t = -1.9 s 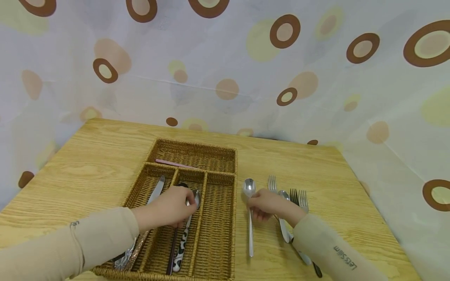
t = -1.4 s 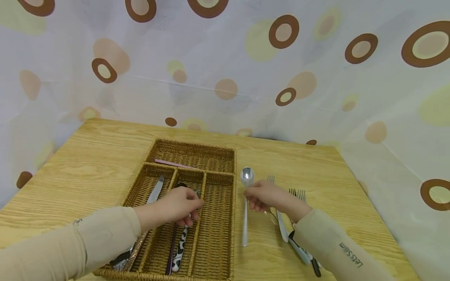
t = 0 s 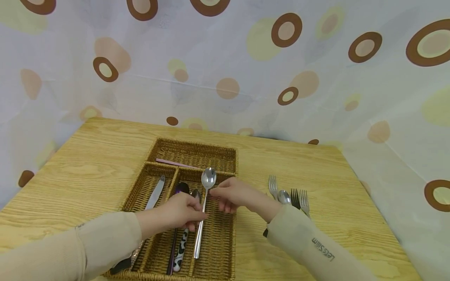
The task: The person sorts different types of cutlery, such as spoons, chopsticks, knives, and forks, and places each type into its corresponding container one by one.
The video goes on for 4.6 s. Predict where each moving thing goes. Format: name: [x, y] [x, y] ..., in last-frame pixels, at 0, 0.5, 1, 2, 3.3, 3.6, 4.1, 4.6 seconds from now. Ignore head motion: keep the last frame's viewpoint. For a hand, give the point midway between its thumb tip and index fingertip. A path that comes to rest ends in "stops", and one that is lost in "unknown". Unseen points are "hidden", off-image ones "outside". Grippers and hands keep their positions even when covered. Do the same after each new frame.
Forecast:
all-metal silver spoon: [203, 212] [187, 216] [187, 222] stops
white-handled spoon: [296, 222] [296, 222] [296, 222] [295, 223] [275, 212] [264, 211] [247, 207] [225, 207]
left hand: [212, 215] [197, 220] [194, 225] [203, 215] [205, 215] [205, 215] [205, 215] [207, 212]
right hand: [218, 196] [245, 192] [267, 191] [295, 217] [276, 202] [266, 200] [249, 196] [229, 196]

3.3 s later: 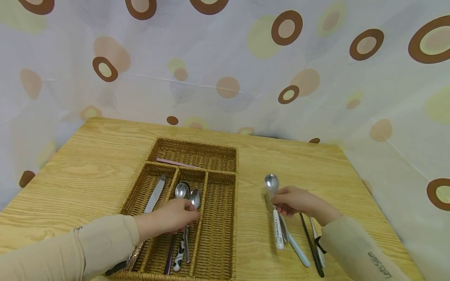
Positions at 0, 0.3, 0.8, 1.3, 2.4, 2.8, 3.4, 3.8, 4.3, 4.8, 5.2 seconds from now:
white-handled spoon: [276, 212] [265, 211] [247, 207] [225, 207] [189, 209] [188, 212] [191, 222] [190, 225] [189, 232] stops
left hand: [206, 215] [205, 215] [205, 215] [207, 212] [196, 213] [194, 217] [196, 226] [196, 230] [201, 217] [207, 216] [209, 217]
right hand: [277, 202] [266, 200] [250, 195] [229, 195] [238, 176] [255, 178] [254, 179] [272, 189] [283, 201] [279, 204] [279, 201]

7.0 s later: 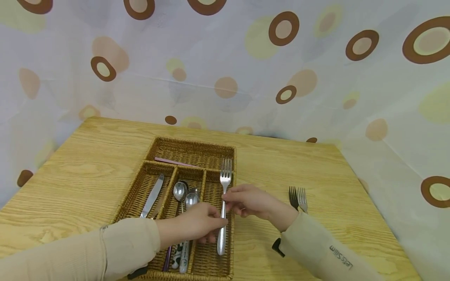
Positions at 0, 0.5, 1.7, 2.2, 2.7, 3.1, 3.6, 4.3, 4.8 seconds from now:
silver fork: [224, 207] [212, 213] [216, 224] stops
fork with light blue handle: [282, 228] [282, 228] [282, 228] [282, 228] [282, 227] [281, 221] [278, 209] [269, 206] [256, 207]
left hand: [230, 223] [217, 223] [223, 232] [226, 230] stops
right hand: [229, 199] [238, 190] [273, 190] [280, 211] [278, 218] [278, 209] [276, 196] [266, 193] [254, 193]

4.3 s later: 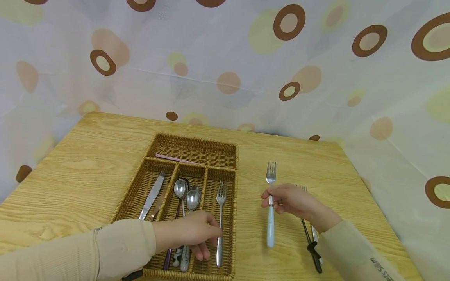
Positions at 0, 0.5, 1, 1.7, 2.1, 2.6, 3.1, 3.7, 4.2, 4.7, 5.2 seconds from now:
fork with light blue handle: [271, 205] [258, 206] [240, 206] [227, 210] [218, 214] [216, 225] [210, 232] stops
black fork: [305, 229] [305, 229] [305, 229] [305, 229] [305, 229] [305, 229] [305, 229] [303, 227] [292, 222] [280, 217] [265, 214]
left hand: [228, 231] [228, 230] [238, 231] [233, 233] [224, 235] [221, 234] [225, 232] [226, 229] [228, 229] [229, 233] [232, 233]
right hand: [268, 191] [256, 192] [238, 192] [229, 194] [248, 186] [263, 185] [296, 201] [303, 217] [291, 210] [280, 204] [266, 200]

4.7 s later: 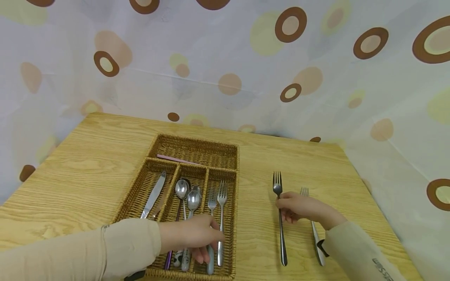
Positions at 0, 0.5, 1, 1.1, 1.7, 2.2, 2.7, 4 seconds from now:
black fork: [281, 218] [265, 214] [245, 209] [241, 209] [228, 212] [218, 222] [219, 222] [225, 228]
silver fork: [313, 226] [313, 226] [313, 226] [313, 226] [313, 226] [313, 226] [314, 227] [294, 218]
right hand: [281, 205] [267, 201] [248, 196] [245, 196] [234, 197] [251, 190] [303, 205] [293, 206]

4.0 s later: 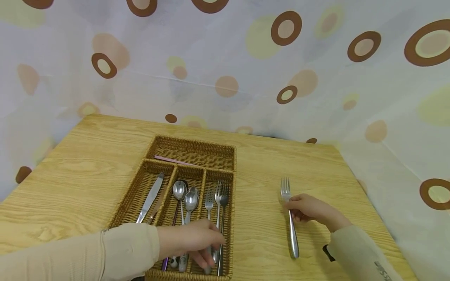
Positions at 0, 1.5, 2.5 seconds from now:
silver fork: [290, 218] [240, 211] [218, 222]
left hand: [230, 237] [239, 233] [223, 238]
right hand: [290, 206] [244, 198] [248, 192]

